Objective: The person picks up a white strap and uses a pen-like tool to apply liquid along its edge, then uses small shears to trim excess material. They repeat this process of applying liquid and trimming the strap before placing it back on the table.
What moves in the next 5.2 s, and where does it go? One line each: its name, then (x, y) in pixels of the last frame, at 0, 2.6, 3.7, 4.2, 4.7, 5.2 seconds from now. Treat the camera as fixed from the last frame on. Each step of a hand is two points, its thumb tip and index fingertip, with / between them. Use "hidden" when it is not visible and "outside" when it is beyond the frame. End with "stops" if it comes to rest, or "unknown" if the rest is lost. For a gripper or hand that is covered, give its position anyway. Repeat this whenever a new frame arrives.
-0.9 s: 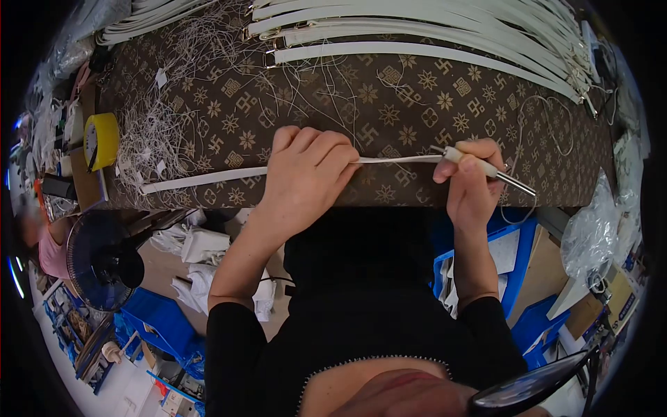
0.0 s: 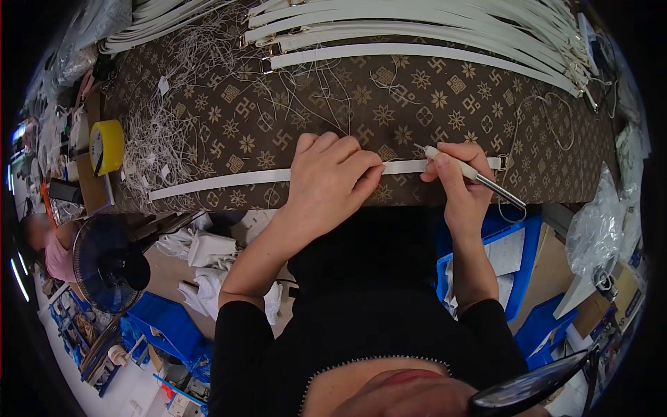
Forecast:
white strap with metal buckles: (333, 171) (324, 174) (330, 178) (381, 55) (453, 55) (490, 58)
pen-like tool with white grip and metal barrel: (472, 174) (425, 193) (463, 182) (598, 113) (617, 112) (554, 120)
left hand: (373, 173)/(369, 164) (356, 170)/(354, 165) (351, 193)/(343, 188) (177, 132)/(182, 122) (342, 106)/(336, 55) (322, 127)/(300, 76)
right hand: (442, 156)/(439, 148) (386, 183)/(395, 172) (427, 154)/(436, 140) (569, 53)/(581, 51) (597, 62)/(599, 53) (521, 75)/(526, 62)

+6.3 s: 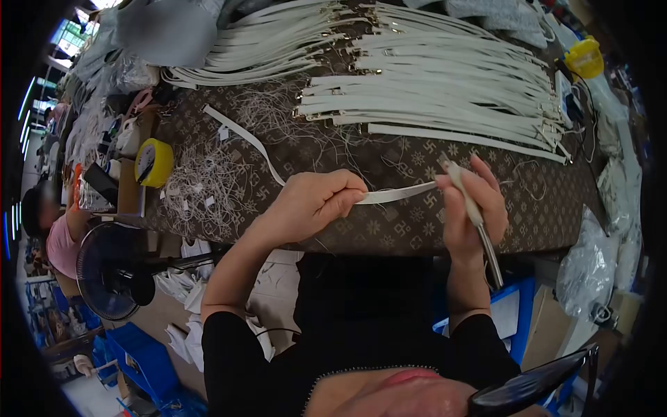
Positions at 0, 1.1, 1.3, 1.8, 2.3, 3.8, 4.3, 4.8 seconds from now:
white strap with metal buckles: (307, 194) (314, 214) (315, 216) (317, 216) (315, 219) (350, 207) (344, 206) (341, 207)
pen-like tool with white grip and metal barrel: (477, 221) (459, 235) (458, 237) (462, 238) (482, 217) (454, 209) (438, 230) (432, 229)
left hand: (358, 195)/(361, 193) (353, 227)/(350, 227) (354, 231)/(349, 232) (358, 236)/(353, 237) (334, 226)/(336, 222) (394, 214)/(396, 206) (380, 210)/(382, 202) (382, 207)/(385, 198)
right hand: (443, 184)/(457, 173) (430, 206)/(448, 197) (430, 211)/(448, 201) (435, 212)/(455, 204) (456, 190)/(475, 182) (431, 198)/(429, 188) (410, 223)/(416, 211) (402, 222)/(409, 213)

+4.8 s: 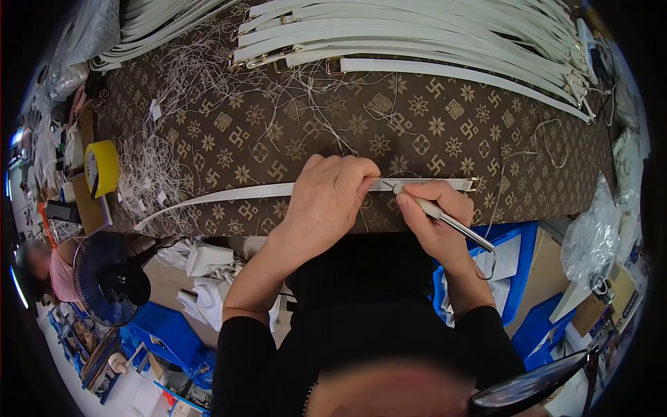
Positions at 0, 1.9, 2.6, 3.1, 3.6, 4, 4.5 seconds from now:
pen-like tool with white grip and metal barrel: (439, 214) (435, 214) (436, 215) (435, 215) (458, 208) (453, 205) (450, 192)
left hand: (369, 181)/(372, 172) (369, 183)/(369, 175) (368, 183)/(367, 178) (370, 183)/(368, 176) (304, 163)/(303, 147) (364, 204)/(356, 168) (360, 190)/(373, 175)
right hand: (398, 200)/(408, 190) (394, 200)/(404, 191) (393, 201)/(404, 190) (393, 202)/(403, 191) (416, 197)/(423, 184) (416, 186)/(420, 169) (411, 177)/(416, 160)

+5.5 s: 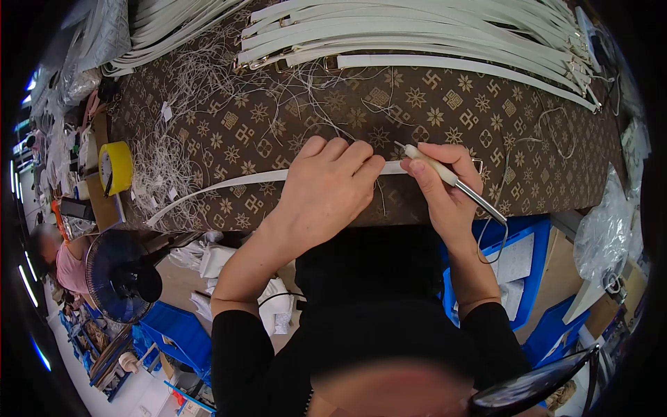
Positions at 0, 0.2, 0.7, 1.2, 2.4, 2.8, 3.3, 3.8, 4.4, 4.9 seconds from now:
white strap with metal buckles: (315, 171) (317, 168) (313, 172) (307, 172) (300, 173) stops
pen-like tool with white grip and metal barrel: (453, 180) (454, 180) (454, 181) (427, 197) (420, 195) (420, 195) (419, 194) (419, 194) (451, 185) (486, 190)
left hand: (361, 183)/(379, 165) (361, 184)/(377, 166) (358, 167)/(357, 158) (349, 161)/(352, 153) (353, 165)/(351, 155) unknown
right hand: (413, 165)/(418, 149) (418, 165)/(420, 150) (412, 166)/(419, 149) (386, 184)/(391, 172) (380, 182)/(385, 169) (382, 183)/(385, 169) (378, 181)/(383, 168) (378, 182)/(384, 169) (408, 172)/(409, 163) (451, 169)/(454, 156)

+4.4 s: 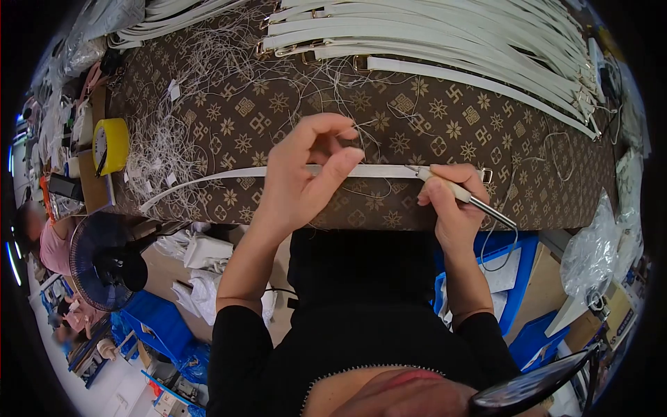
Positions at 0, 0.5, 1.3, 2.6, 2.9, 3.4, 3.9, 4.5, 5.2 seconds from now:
white strap with metal buckles: (318, 171) (322, 174) (333, 190) (329, 176) (326, 184) (336, 185) (325, 184) (321, 184) (320, 184)
pen-like tool with white grip and metal barrel: (467, 197) (499, 205) (480, 204) (486, 190) (486, 191) (484, 196) (452, 219) (448, 219) (447, 219)
left hand: (358, 159)/(355, 134) (360, 182)/(356, 167) (361, 194)/(375, 188) (201, 182)/(228, 153) (380, 200)/(382, 172) (393, 186)/(394, 181) (386, 182)/(385, 178) stops
right hand: (427, 180)/(429, 172) (469, 182)/(473, 170) (451, 182)/(455, 170) (456, 170)/(458, 158) (460, 169)/(457, 158) (451, 177)/(454, 165) (416, 204)/(423, 192) (414, 204)/(418, 193) (409, 204)/(417, 193)

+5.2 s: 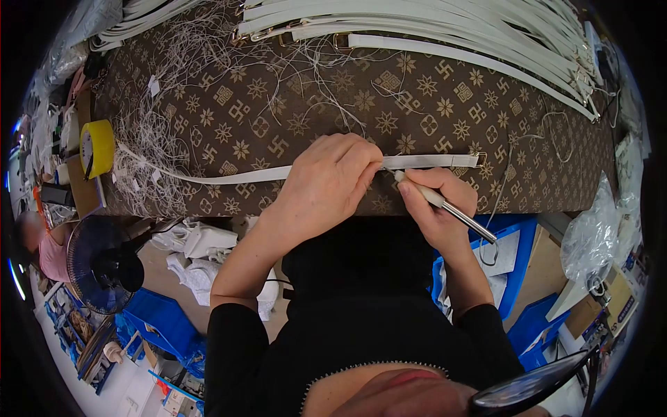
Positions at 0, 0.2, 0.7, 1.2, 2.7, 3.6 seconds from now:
white strap with metal buckles: (302, 170) (302, 170) (301, 170) (300, 170) (240, 173) (293, 173)
pen-like tool with white grip and metal barrel: (441, 202) (440, 202) (440, 202) (440, 203) (459, 134) (458, 159)
left hand: (374, 165)/(371, 160) (375, 164)/(372, 159) (375, 164)/(372, 158) (375, 164)/(372, 158) (200, 173)/(179, 160) (359, 162)/(366, 141)
right hand: (400, 187)/(407, 176) (398, 187)/(407, 176) (399, 187)/(407, 176) (399, 188)/(407, 177) (424, 117)/(424, 119) (419, 135)/(426, 125)

